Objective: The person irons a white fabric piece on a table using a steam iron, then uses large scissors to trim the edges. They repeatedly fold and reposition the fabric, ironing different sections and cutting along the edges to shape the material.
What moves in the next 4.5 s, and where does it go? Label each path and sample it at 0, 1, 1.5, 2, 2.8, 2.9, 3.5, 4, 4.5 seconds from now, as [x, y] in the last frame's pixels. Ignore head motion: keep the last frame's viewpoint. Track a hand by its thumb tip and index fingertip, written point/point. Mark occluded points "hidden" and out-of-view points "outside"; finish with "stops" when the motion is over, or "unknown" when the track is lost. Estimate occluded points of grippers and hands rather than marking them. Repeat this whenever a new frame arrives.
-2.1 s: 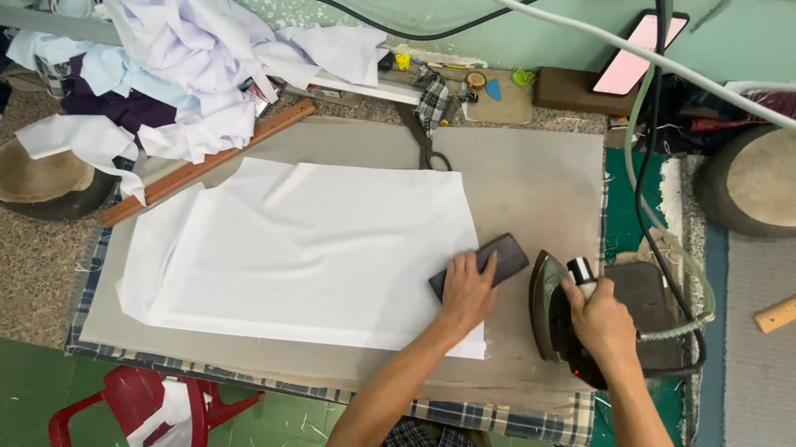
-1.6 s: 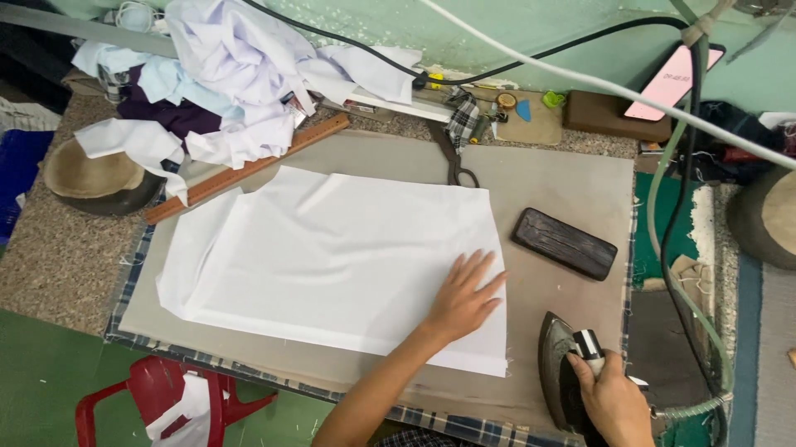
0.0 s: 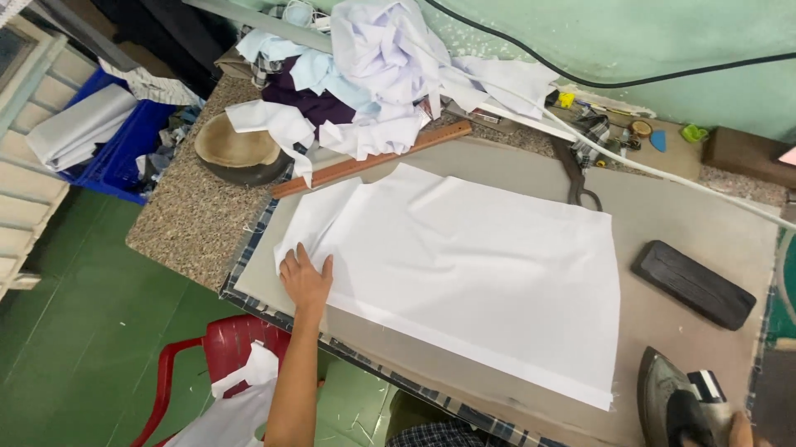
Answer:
white fabric piece: [460, 273] [446, 267] [439, 263] [404, 286] stops
steam iron: [682, 404] [681, 397] [681, 397] [681, 397] [684, 394] [685, 392] [627, 361] [376, 270] [361, 194]
black rectangular pressing block: [693, 284] [693, 284] [693, 284] [693, 284] [693, 283] [694, 282] [397, 283] [320, 264] [317, 257]
left hand: [329, 257]/[300, 246] [334, 301]/[326, 289] [303, 298]/[297, 292] [255, 315]/[255, 312] [666, 292]/[705, 273] [659, 290]/[702, 271] [396, 308]/[395, 281] [333, 271]/[316, 244] [327, 264]/[309, 239]
right hand: [689, 422]/[734, 404] [545, 398]/[538, 377] [559, 398]/[552, 384] [496, 434]/[500, 408] [690, 386]/[714, 379] [688, 381]/[705, 376] [619, 355]/[646, 345] [360, 260]/[377, 240] [340, 186]/[365, 179]

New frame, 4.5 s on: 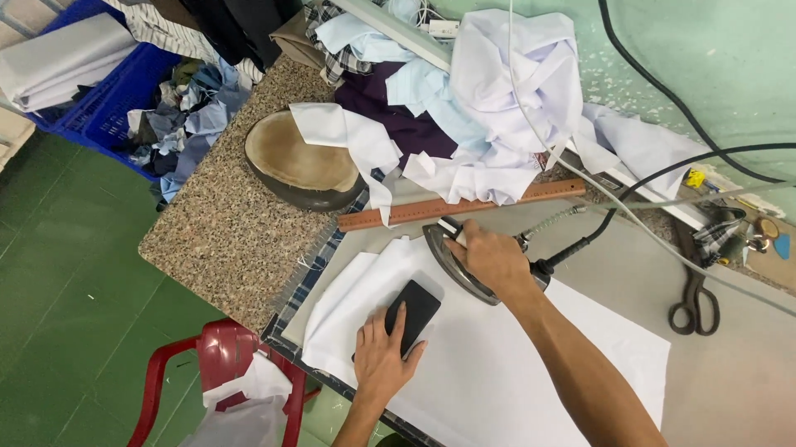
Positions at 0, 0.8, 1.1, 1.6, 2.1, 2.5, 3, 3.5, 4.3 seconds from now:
steam iron: [473, 261] [583, 345] [665, 396] [683, 385] [697, 364] [615, 350] [478, 259] [564, 326] [582, 372]
black rectangular pressing block: [400, 320] [466, 291] [465, 288] [465, 288] [472, 286] [414, 323] [402, 324] [403, 321] [395, 320]
left hand: [423, 340]/[402, 305] [495, 318]/[492, 283] [615, 298]/[622, 272] [726, 293]/[709, 275] [517, 313]/[512, 264] [447, 343]/[432, 309] [429, 340]/[410, 308] [432, 344]/[411, 310] [421, 338]/[410, 308]
right hand: [447, 244]/[475, 239] [568, 306]/[583, 323] [654, 357]/[667, 374] [665, 351]/[678, 362] [677, 334]/[699, 344] [591, 331]/[618, 326] [454, 240]/[466, 225] [553, 286]/[569, 302] [553, 345]/[579, 344]

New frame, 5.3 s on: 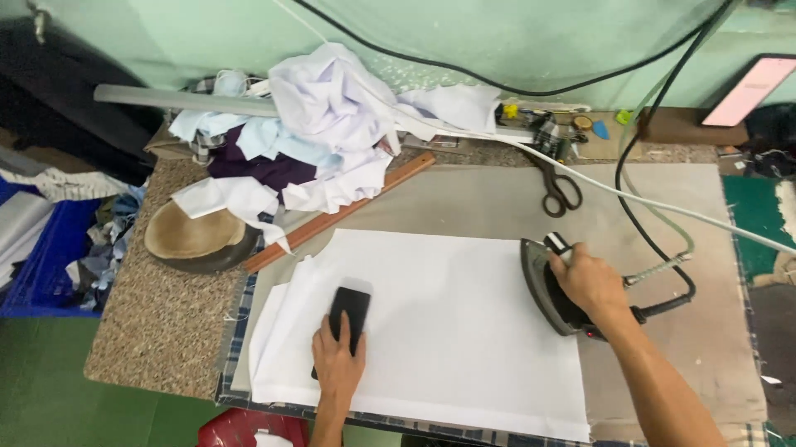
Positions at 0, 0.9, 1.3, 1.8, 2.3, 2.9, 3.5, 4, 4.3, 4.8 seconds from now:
steam iron: [560, 288] [639, 303] [569, 310] [447, 351] [549, 350] [646, 354] [692, 355] [675, 317] [673, 303] [671, 276]
black rectangular pressing block: [343, 329] [430, 292] [344, 319] [343, 313] [350, 314] [532, 347] [472, 204] [439, 187] stops
left hand: [365, 334]/[347, 312] [442, 310]/[439, 285] [360, 326]/[347, 302] [361, 317]/[344, 296] [366, 320]/[346, 295] [529, 369]/[537, 341] [474, 223]/[475, 202] [382, 392]/[368, 376] outside/[294, 442] [281, 327]/[250, 328]
right hand: [549, 253]/[577, 266] [658, 314]/[688, 300] [560, 302]/[574, 279] [419, 357]/[431, 331] [542, 336]/[561, 333] [654, 335]/[681, 329] [730, 396]/[762, 360] [693, 313]/[728, 292] unknown

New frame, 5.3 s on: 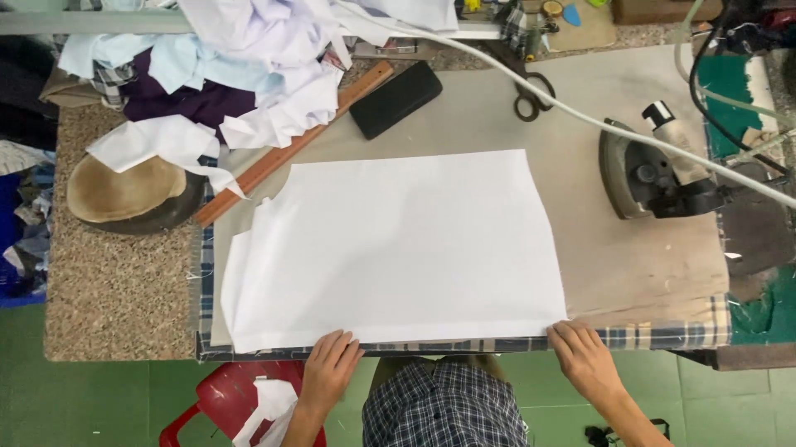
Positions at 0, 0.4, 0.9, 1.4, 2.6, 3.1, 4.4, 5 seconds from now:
white fabric piece: [392, 252] [394, 252] [383, 233] [249, 238] [338, 265] stops
left hand: [362, 353]/[358, 343] [399, 348]/[391, 336] [322, 312]/[325, 291] [104, 446]/[105, 418] [395, 317]/[386, 307] [332, 344]/[330, 330] [466, 297]/[427, 273] [501, 297]/[461, 270]
right hand: [564, 343]/[549, 328] [577, 340]/[560, 329] [590, 217]/[566, 209] [501, 134]/[478, 142] [500, 256]/[481, 256] [495, 248]/[480, 248] [649, 203]/[685, 162] [650, 206]/[688, 165]

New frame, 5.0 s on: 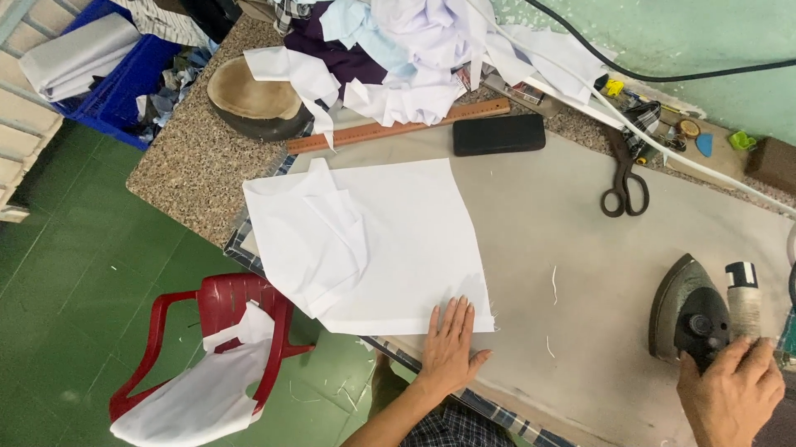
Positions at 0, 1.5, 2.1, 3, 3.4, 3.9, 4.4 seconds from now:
steam iron: [703, 320] [544, 334] [422, 353] [517, 343] [597, 338] [632, 328] [618, 336]
black rectangular pressing block: [499, 134] [499, 134] [499, 134] [499, 134] [499, 134] [503, 132] [457, 291]
left hand: [493, 351]/[472, 306] [398, 364]/[371, 331] outside/[348, 446] [413, 397]/[373, 383] [485, 237]/[465, 203] [506, 154]/[503, 119] [460, 315]/[467, 277]
right hand: [688, 356]/[750, 338] [549, 309]/[573, 317] [399, 354]/[413, 324] [480, 345]/[499, 327] [565, 335]/[590, 326] [654, 362]/[640, 359] [604, 334]/[624, 313]

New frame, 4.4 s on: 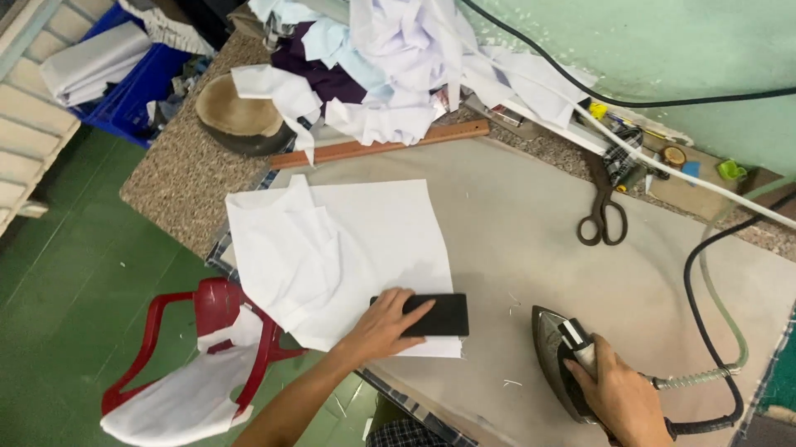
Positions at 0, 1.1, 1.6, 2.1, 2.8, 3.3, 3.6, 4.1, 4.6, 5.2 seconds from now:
steam iron: [578, 370] [578, 358] [427, 306] [419, 214] [542, 322] [464, 360] [405, 362] [514, 373] [673, 382] [686, 373]
black rectangular pressing block: [420, 314] [373, 277] [332, 302] [328, 273] [408, 254] [320, 333] [307, 340] [393, 346] [442, 352] [441, 352]
left hand: [425, 337]/[432, 300] [390, 293]/[385, 263] [350, 311]/[336, 284] [348, 283]/[331, 259] [421, 275]/[424, 250] [334, 350]/[337, 321] [314, 358]/[325, 328] [389, 369]/[413, 335] [459, 390]/[467, 345] [455, 382]/[464, 345]
right hand: [570, 365]/[594, 344] [586, 366]/[605, 342] [418, 292]/[441, 279] [406, 185]/[434, 192] [542, 296]/[565, 305] [438, 364]/[453, 338] [382, 385]/[392, 350] [486, 378]/[512, 365] [661, 412]/[713, 381] [591, 226]/[606, 197]

